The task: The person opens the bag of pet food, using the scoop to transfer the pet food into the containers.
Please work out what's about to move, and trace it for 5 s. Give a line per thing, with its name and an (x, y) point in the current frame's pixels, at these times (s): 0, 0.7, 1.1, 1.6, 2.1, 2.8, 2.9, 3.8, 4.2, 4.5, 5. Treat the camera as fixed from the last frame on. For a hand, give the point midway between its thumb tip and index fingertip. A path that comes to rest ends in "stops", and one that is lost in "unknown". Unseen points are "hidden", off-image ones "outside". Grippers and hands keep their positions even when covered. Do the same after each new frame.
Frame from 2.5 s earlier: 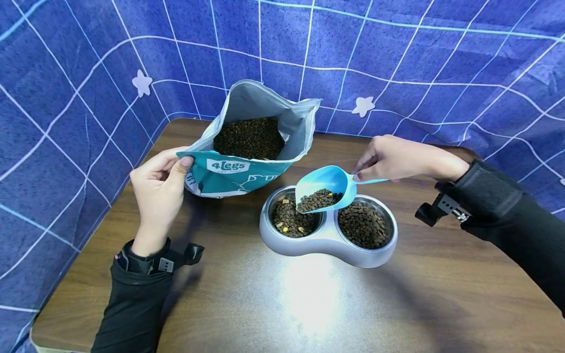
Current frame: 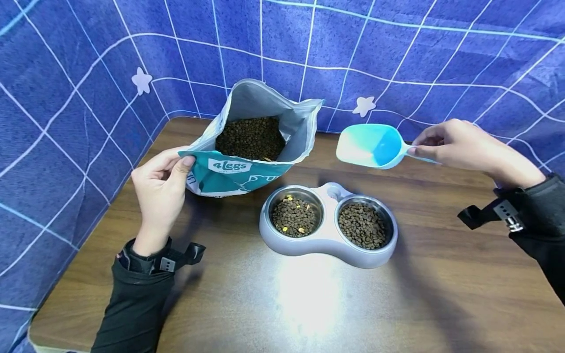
light blue plastic scoop: (384, 148) (427, 155) (427, 170) (418, 191) (412, 198) (406, 200) (407, 200) (413, 206) stops
left hand: (189, 152) (189, 151) (189, 151) (189, 151) (189, 151) (189, 150) (189, 151) (189, 151) (185, 150) (184, 152) (215, 144)
right hand: (402, 150) (441, 172) (440, 187) (430, 210) (425, 219) (418, 220) (417, 220) (422, 212) (383, 137) (305, 110) (295, 110)

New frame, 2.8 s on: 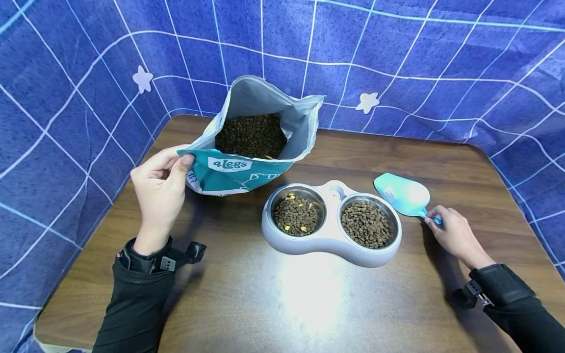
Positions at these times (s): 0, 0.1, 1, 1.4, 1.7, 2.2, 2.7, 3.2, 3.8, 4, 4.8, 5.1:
left hand: (188, 149) (188, 150) (188, 150) (184, 149) (183, 151) (214, 142) (217, 135) (198, 134) (197, 133) (196, 133) (219, 127) (242, 117)
right hand: (422, 218) (421, 218) (427, 210) (387, 135) (306, 107) (296, 107) (302, 105) (308, 102) (268, 117) stops

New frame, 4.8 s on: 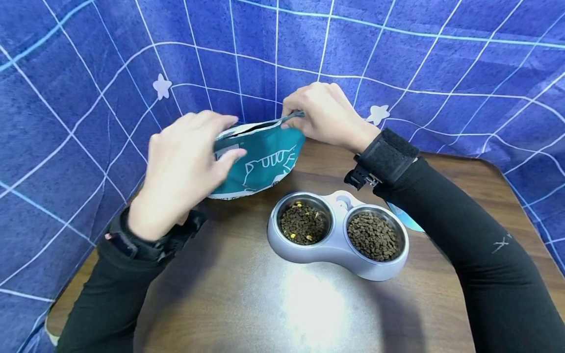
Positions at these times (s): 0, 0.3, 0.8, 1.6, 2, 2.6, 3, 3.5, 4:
teal pet food bag: (252, 156) (252, 157) (251, 158) (250, 157) (251, 155) (253, 154) (253, 151) (252, 149) (244, 141)
left hand: (232, 135) (254, 126) (244, 125) (240, 128) (240, 124) (235, 126) (216, 132) (214, 127) (180, 124)
right hand: (278, 124) (278, 124) (258, 130) (263, 127) (271, 120) (288, 115) (307, 108) (306, 104) (310, 92)

